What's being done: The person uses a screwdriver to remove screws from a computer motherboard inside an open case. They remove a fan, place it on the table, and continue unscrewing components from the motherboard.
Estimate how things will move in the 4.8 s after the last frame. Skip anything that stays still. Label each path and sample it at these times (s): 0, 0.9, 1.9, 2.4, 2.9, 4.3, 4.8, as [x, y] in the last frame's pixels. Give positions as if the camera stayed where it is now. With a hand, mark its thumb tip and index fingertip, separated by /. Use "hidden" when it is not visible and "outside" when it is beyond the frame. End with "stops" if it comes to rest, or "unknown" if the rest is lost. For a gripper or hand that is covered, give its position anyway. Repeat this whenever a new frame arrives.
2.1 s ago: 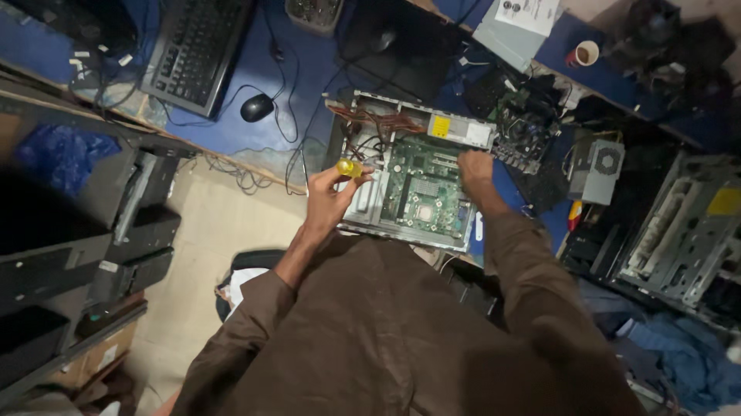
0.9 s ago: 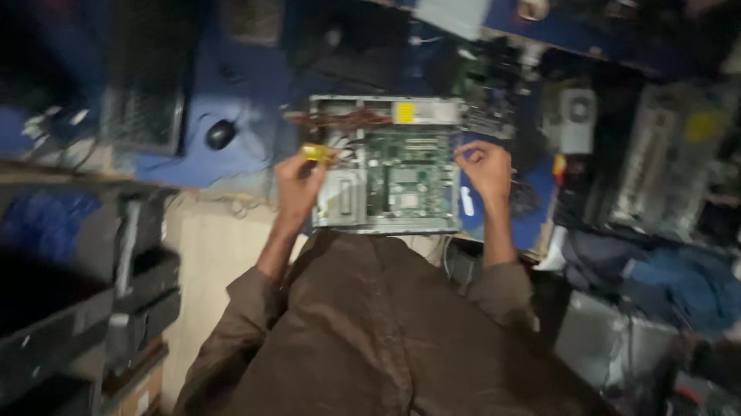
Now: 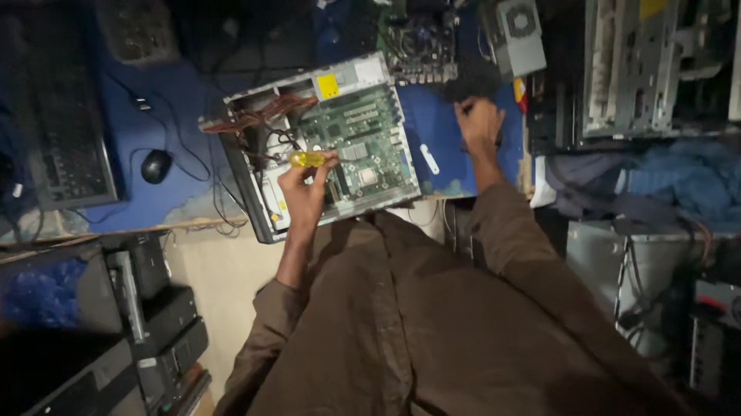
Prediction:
yellow screwdriver: [313, 158] [313, 159] [309, 162] [309, 174] [342, 187] [412, 153] [377, 171]
round black CPU cooling fan: [491, 136] [487, 148] [472, 125] [473, 144] [464, 150] stops
left hand: [327, 162]/[329, 155] [323, 163]/[325, 155] [321, 163]/[323, 154] [315, 176]/[317, 167] [339, 191]/[343, 178] [286, 204]/[284, 199] [295, 177]/[294, 169]
right hand: [456, 107]/[461, 110] [483, 148]/[491, 134] [456, 139]/[483, 112] [456, 161]/[483, 131] [432, 157]/[452, 124] [428, 137]/[423, 128] [386, 167]/[386, 162]

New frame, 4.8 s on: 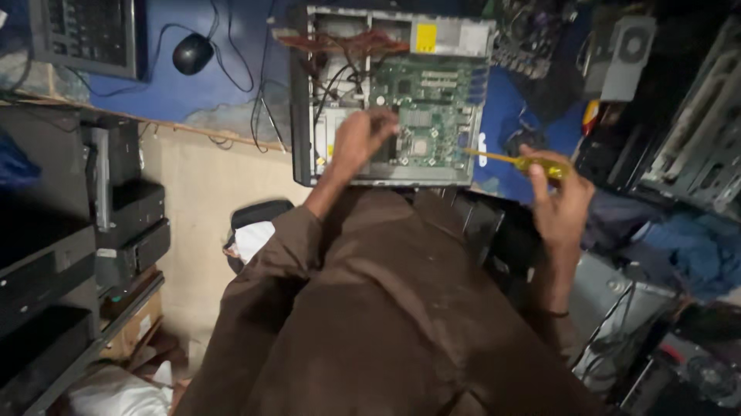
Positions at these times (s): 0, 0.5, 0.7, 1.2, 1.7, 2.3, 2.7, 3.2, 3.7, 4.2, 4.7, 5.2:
yellow screwdriver: [519, 162] [511, 153] [501, 150] [550, 202] [459, 162] [461, 150] [495, 111] [552, 106] [534, 100] [530, 97] [530, 100] [518, 106]
left hand: [398, 129]/[395, 119] [290, 117]/[283, 100] [302, 127]/[282, 103] [344, 183]/[346, 116] [340, 147]/[348, 111] [335, 174]/[345, 117] [358, 151]/[356, 119] [457, 79]/[464, 71] [452, 102]/[461, 100] [456, 130]/[460, 123] [451, 136]/[454, 130] [442, 144]/[450, 137]
right hand: [533, 163]/[532, 156] [573, 154]/[552, 148] [591, 148]/[563, 141] [615, 170]/[579, 177] [404, 145]/[429, 126] [403, 132]/[423, 112] [479, 113]/[490, 111] [582, 112]/[577, 107] [544, 99]/[543, 97] [543, 97]/[544, 93] [542, 96]/[539, 95] [526, 104]/[525, 102]

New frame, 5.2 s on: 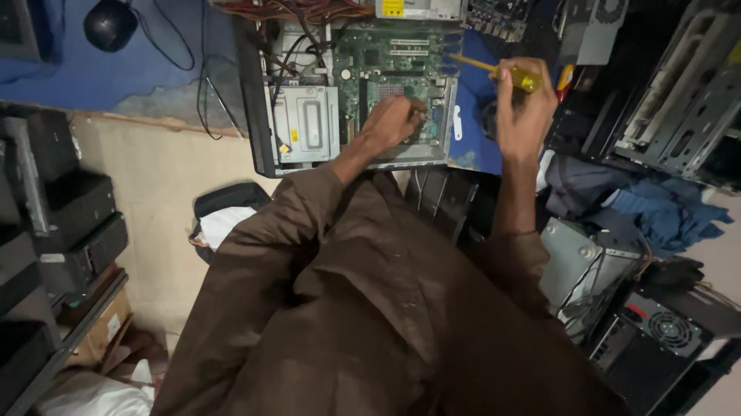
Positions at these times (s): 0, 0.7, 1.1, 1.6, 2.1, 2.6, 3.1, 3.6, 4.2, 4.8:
yellow screwdriver: [498, 72] [496, 78] [522, 63] [511, 44] [508, 40] [511, 38] [510, 39] [513, 28] [515, 33] [508, 38]
left hand: [416, 115]/[424, 107] [408, 118]/[416, 111] [406, 114]/[412, 109] [405, 112]/[411, 107] [498, 52]/[503, 39] [496, 52]/[497, 38] [492, 51]/[496, 41] [500, 52]/[494, 28] [493, 57]/[487, 32] [488, 54]/[496, 35]
right hand: [506, 69]/[505, 67] [502, 76]/[501, 75] [533, 63]/[556, 59] [523, 44]/[548, 19] [516, 60]/[531, 25] [535, 49]/[533, 32] [530, 47]/[529, 24] [532, 40]/[533, 17] [535, 40]/[535, 24] [532, 26]/[547, 15]

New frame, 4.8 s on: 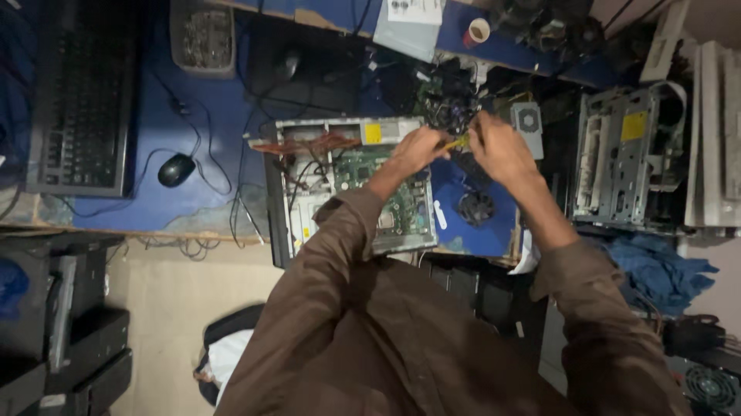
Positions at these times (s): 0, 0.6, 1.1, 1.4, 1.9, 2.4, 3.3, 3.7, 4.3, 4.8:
yellow screwdriver: [459, 142] [455, 143] [458, 146] [467, 152] [486, 154] [547, 151] [625, 246] [594, 192] [380, 166] [365, 158]
left hand: [448, 155]/[451, 142] [448, 154]/[446, 138] [440, 160]/[439, 147] [412, 167]/[411, 165] [411, 166]/[411, 163] [424, 157]/[418, 154] [462, 158]/[461, 160] [416, 156]/[411, 151] [323, 180]/[320, 173] [360, 197]/[343, 160]
right hand: [471, 132]/[479, 125] [466, 136]/[470, 128] [460, 146]/[469, 127] [472, 153]/[475, 136] [491, 161]/[493, 146] [557, 159]/[568, 141] [644, 250]/[659, 246] [621, 194]/[639, 190] [384, 170]/[387, 158] [372, 161]/[376, 148]

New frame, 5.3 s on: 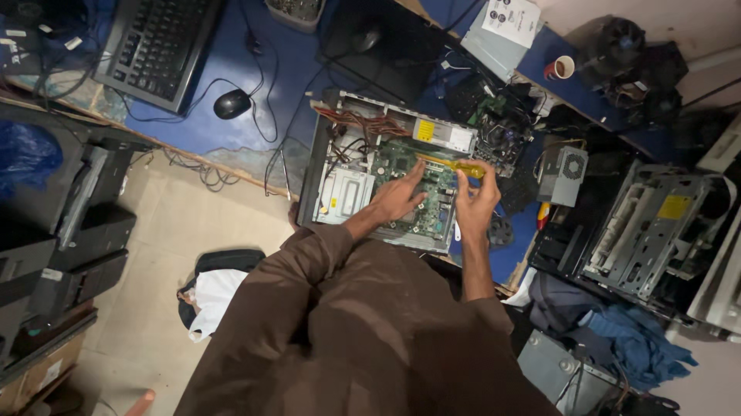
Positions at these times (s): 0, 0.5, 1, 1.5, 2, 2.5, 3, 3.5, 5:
yellow screwdriver: [454, 165] [455, 164] [443, 152] [443, 144] [437, 142] [436, 140] [440, 139] [455, 140] [520, 168]
left hand: [423, 197]/[419, 162] [422, 193]/[418, 161] [423, 158]/[426, 138] [438, 148]/[440, 140] [439, 147]/[437, 136] [431, 144]/[430, 131] [435, 154]/[433, 132] [439, 159]/[432, 142] [408, 153]/[414, 147]
right hand: [459, 171]/[467, 162] [458, 169]/[465, 159] [439, 152]/[456, 148] [451, 152]/[444, 139] [452, 153]/[452, 133] [442, 138]/[450, 127] [443, 141]/[452, 136] [451, 144]/[462, 137] [522, 168]/[533, 166]

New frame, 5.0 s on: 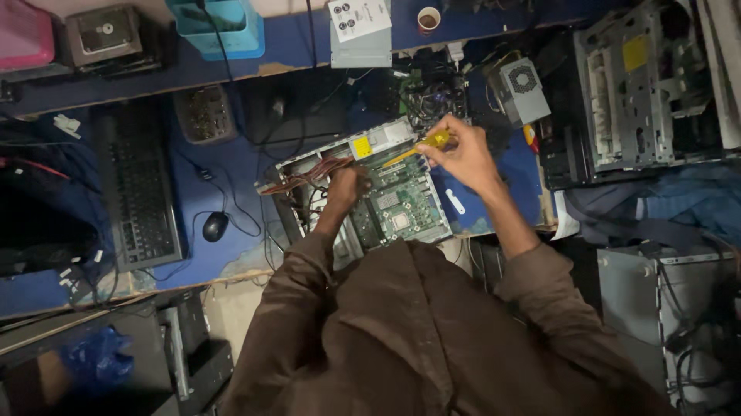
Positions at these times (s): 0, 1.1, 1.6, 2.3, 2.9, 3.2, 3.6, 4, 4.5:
yellow screwdriver: [419, 148] [666, 230] [623, 272] [503, 197] [442, 226] [445, 234] [450, 230] [405, 255] [388, 259]
left hand: [365, 183]/[366, 175] [444, 167]/[448, 167] [443, 167]/[442, 165] [379, 237]/[380, 238] [401, 303]/[403, 303] [400, 302]/[399, 303] [401, 305]/[400, 310] [388, 306]/[393, 303] [351, 281]/[352, 279]
right hand: [419, 147]/[428, 139] [728, 243]/[725, 252] [669, 280]/[667, 287] [532, 185]/[534, 184] [455, 217]/[454, 212] [456, 225]/[456, 220] [465, 219]/[463, 215] [415, 245]/[412, 240] [394, 254]/[391, 249]

